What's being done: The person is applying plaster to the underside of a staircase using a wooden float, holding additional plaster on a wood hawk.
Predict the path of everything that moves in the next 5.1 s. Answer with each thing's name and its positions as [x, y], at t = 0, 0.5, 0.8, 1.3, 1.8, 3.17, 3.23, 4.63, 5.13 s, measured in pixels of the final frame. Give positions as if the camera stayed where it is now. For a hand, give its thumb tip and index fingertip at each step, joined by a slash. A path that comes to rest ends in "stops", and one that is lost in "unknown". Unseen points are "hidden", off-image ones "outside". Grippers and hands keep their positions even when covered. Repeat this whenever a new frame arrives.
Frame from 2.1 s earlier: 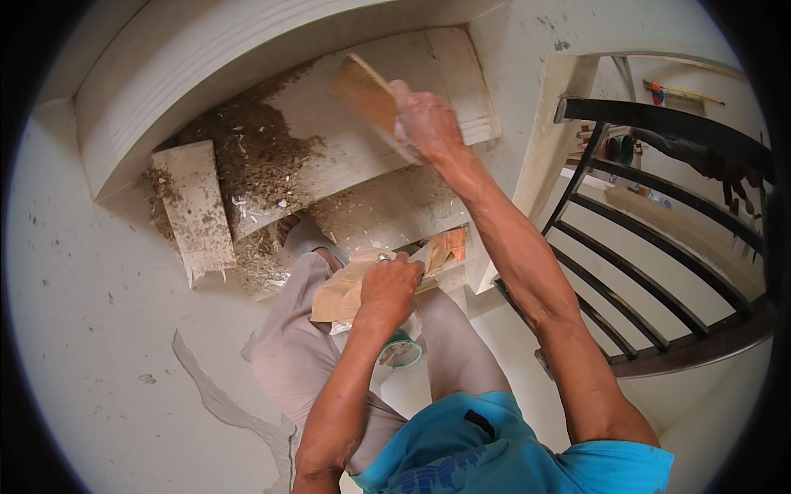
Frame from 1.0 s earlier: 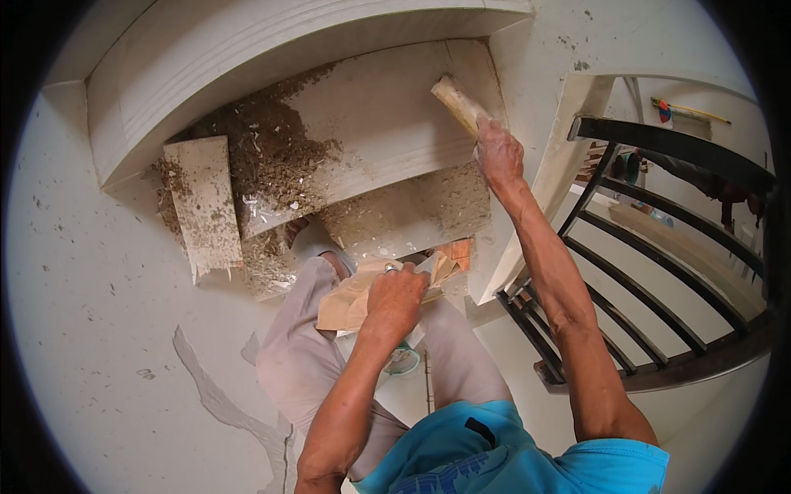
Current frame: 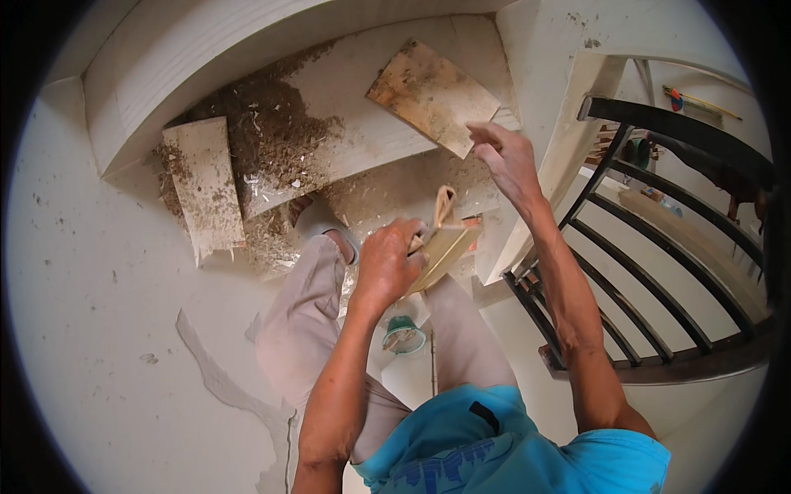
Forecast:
splintered yellow plywood piece: [442, 254] [447, 227] [451, 230] [510, 198] [528, 59] [485, 63] [487, 67] [490, 27] [478, 62]
crumpled brown paper: [441, 207] [417, 168] [417, 168] [424, 221] [428, 203] [422, 209] [422, 208] [427, 217] [430, 227]
left hand: [420, 256]/[419, 236] [420, 229]/[411, 214] [430, 227]/[415, 221] [418, 216]/[409, 209] [409, 215]/[403, 207] [402, 218]/[396, 215] [396, 217]/[389, 214] [396, 223]/[386, 217] [401, 230]/[391, 220]
right hand: [479, 152]/[473, 126] [473, 240]/[465, 225] [475, 248]/[466, 226] [527, 221]/[522, 198] [553, 89]/[554, 77] [511, 95]/[502, 73] [513, 112]/[507, 87] [504, 59]/[503, 52] [503, 69]/[499, 64]

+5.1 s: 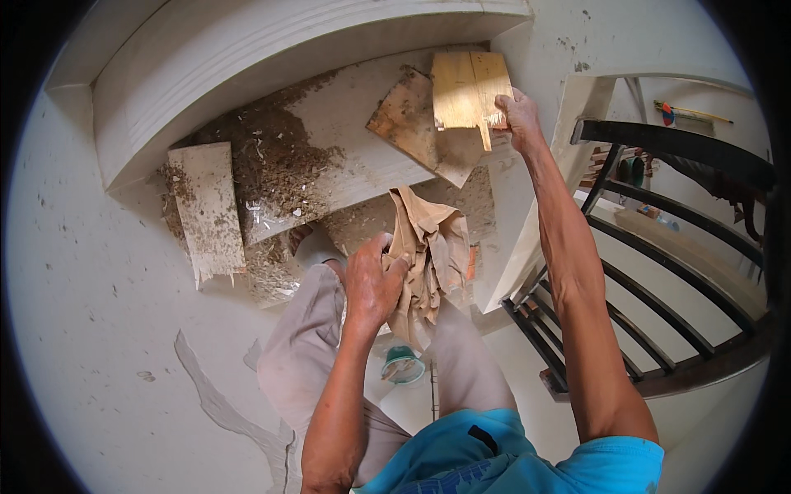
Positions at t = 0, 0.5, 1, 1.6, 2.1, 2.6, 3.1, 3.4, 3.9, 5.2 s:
stained orange-brown plywood scrap: [418, 127] [418, 127] [418, 127] [418, 127] [416, 133] [445, 141] [433, 151] [441, 147] [438, 147] [418, 93]
splintered yellow plywood piece: [471, 91] [445, 100] [411, 190] [383, 226] [389, 231] [386, 232] [384, 236] [388, 236] [386, 235] [380, 233]
crumpled brown paper: [428, 256] [427, 257] [401, 278] [393, 318] [392, 324] stops
left hand: [399, 259]/[389, 249] [398, 260]/[387, 251] [373, 235]/[369, 235] [377, 240]/[369, 236] [381, 245]/[371, 238] [380, 243]/[370, 242] [378, 249]/[366, 249] [382, 249]/[370, 249] [381, 249]/[369, 249] [376, 246]/[364, 243]
right hand: [495, 97]/[491, 93] [472, 100]/[472, 105] [449, 186]/[438, 172] [478, 163]/[478, 163] [464, 146]/[462, 142] [496, 164]/[487, 136] [470, 183]/[475, 153] [478, 179]/[478, 176] [479, 175]/[463, 168] [470, 123]/[470, 102]

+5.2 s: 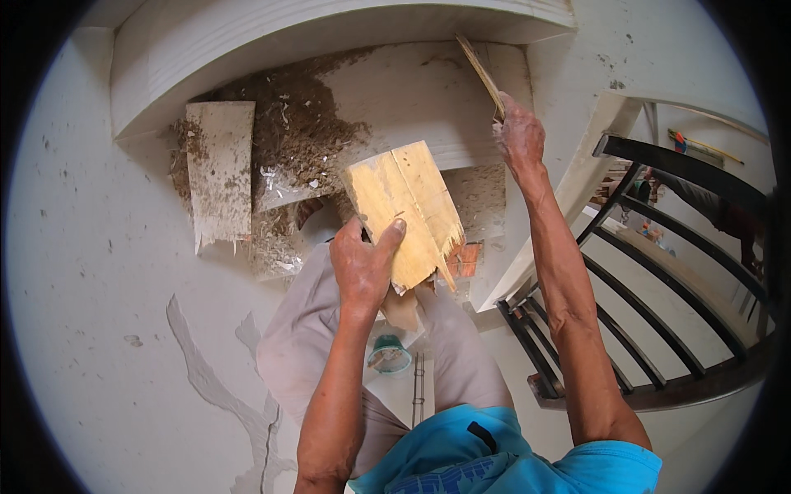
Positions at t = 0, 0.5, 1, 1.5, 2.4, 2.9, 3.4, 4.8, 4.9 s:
stained orange-brown plywood scrap: [482, 77] [420, 85] [372, 78] [375, 74] [355, 51] [308, 76] [277, 160] [445, 69] [441, 64]
splintered yellow plywood piece: [404, 212] [386, 210] [385, 211] [374, 200] [350, 228] [291, 244] [221, 292] [237, 292] [243, 285]
crumpled brown paper: [400, 309] [395, 306] [394, 307] [393, 308] [392, 328] [353, 325] [308, 334] [318, 337] [321, 334]
left hand: [399, 225]/[385, 222] [385, 222]/[373, 222] [386, 223]/[370, 231] [377, 214]/[362, 224] [354, 248]/[346, 258] [301, 267]/[298, 267] [232, 319]/[228, 312] [250, 315]/[245, 309] [254, 312]/[249, 305]
right hand: [501, 119]/[503, 99] [469, 124]/[450, 94] [431, 92]/[419, 77] [418, 94]/[403, 72] [379, 64]/[369, 56] [335, 97]/[327, 92] [290, 189]/[284, 177] [474, 92]/[456, 74] [467, 77]/[449, 65]

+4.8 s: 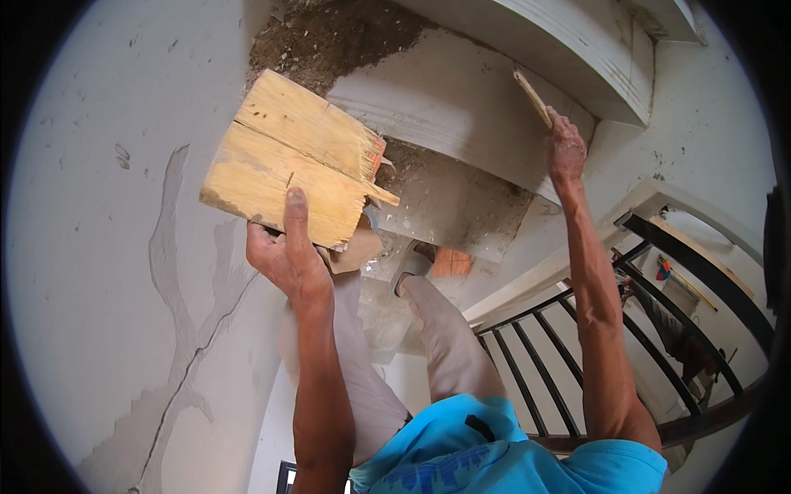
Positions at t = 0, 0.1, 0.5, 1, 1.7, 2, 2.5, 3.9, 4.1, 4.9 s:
stained orange-brown plywood scrap: [536, 101] [533, 96] [513, 91] [471, 55] [364, 28] [319, 78] [460, 61] [500, 81] [475, 64] [403, 26]
splintered yellow plywood piece: [294, 161] [303, 158] [307, 153] [308, 156] [299, 163] [281, 167] [261, 187] [296, 172] [302, 166] [315, 164]
crumpled brown paper: [355, 251] [358, 250] [357, 250] [352, 258] [348, 259] [345, 258] [332, 263] [352, 259] [352, 259] [350, 265]
left hand: [298, 189]/[283, 186] [302, 189]/[288, 186] [308, 183]/[296, 177] [309, 187]/[301, 182] [300, 190]/[296, 186] [285, 198]/[277, 192] [256, 218]/[252, 210] [286, 201]/[278, 194] [293, 194]/[286, 187] [310, 192]/[306, 194]
right hand: [553, 129]/[548, 108] [552, 116]/[544, 99] [535, 109]/[528, 96] [495, 72]/[487, 61] [390, 51]/[385, 48] [341, 92]/[341, 91] [487, 83]/[477, 71] [522, 91]/[515, 82] [498, 77]/[491, 70] [426, 41]/[425, 43]

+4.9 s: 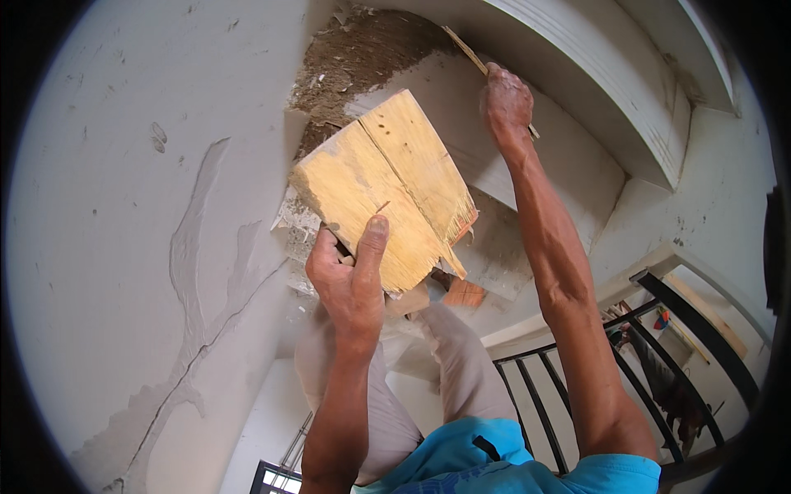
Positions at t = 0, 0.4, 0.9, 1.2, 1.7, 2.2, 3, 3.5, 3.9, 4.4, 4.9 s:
stained orange-brown plywood scrap: [473, 58] [409, 18] [357, 83] [370, 108] [363, 106] [462, 85] [556, 120] [505, 82] [446, 39] [386, 22] [339, 99]
splintered yellow plywood piece: [386, 191] [354, 196] [339, 193] [323, 205] [314, 211] [316, 210] [343, 190] [358, 187] [355, 182] [350, 185] [347, 194]
crumpled brown paper: [408, 301] [392, 302] [389, 305] [384, 301] [379, 305] [386, 304] [393, 296] [402, 293] [393, 292] [389, 295] [386, 286]
left hand: [379, 222]/[368, 220] [354, 228]/[346, 221] [338, 240]/[325, 231] [318, 248]/[304, 236] [314, 254]/[303, 239] [309, 254]/[301, 242] [335, 230]/[322, 221] [351, 221]/[342, 211] [353, 220]/[343, 210] [351, 224]/[334, 211] [345, 234]/[329, 222]
right hand: [494, 78]/[491, 80] [434, 40]/[429, 34] [376, 100]/[378, 103] [398, 115]/[386, 106] [379, 129]/[382, 123] [486, 111]/[477, 101] [571, 141]/[567, 127] [527, 97]/[519, 88] [473, 53]/[463, 45] [410, 38]/[406, 36] [346, 110]/[344, 107]

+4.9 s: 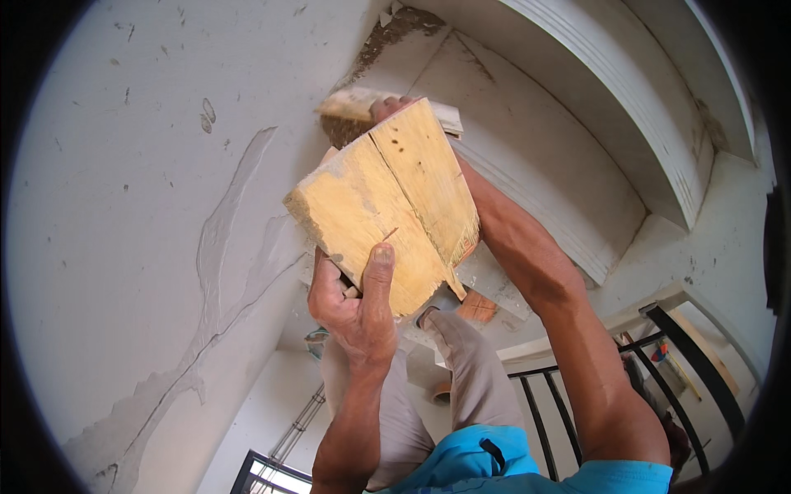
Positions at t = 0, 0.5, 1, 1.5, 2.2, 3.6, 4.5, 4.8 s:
stained orange-brown plywood scrap: [371, 106] [504, 84] [449, 43] [404, 53] [412, 27] [429, 105] [505, 85] [458, 56]
splintered yellow plywood piece: [386, 207] [422, 215] [482, 241] [496, 240] [497, 240] [523, 264] stops
left hand: [382, 247]/[364, 233] [416, 245]/[397, 239] [465, 277]/[456, 263] [474, 273]/[468, 261] [467, 279]/[471, 265] [491, 291]/[495, 288] [493, 297]/[486, 285] [492, 296]/[488, 286]
right hand: [378, 118]/[375, 115] [526, 108]/[516, 88] [473, 57]/[471, 58] [431, 64]/[428, 64] [437, 35]/[427, 26] [463, 124]/[450, 111] [527, 102]/[522, 94] [480, 73]/[475, 67]

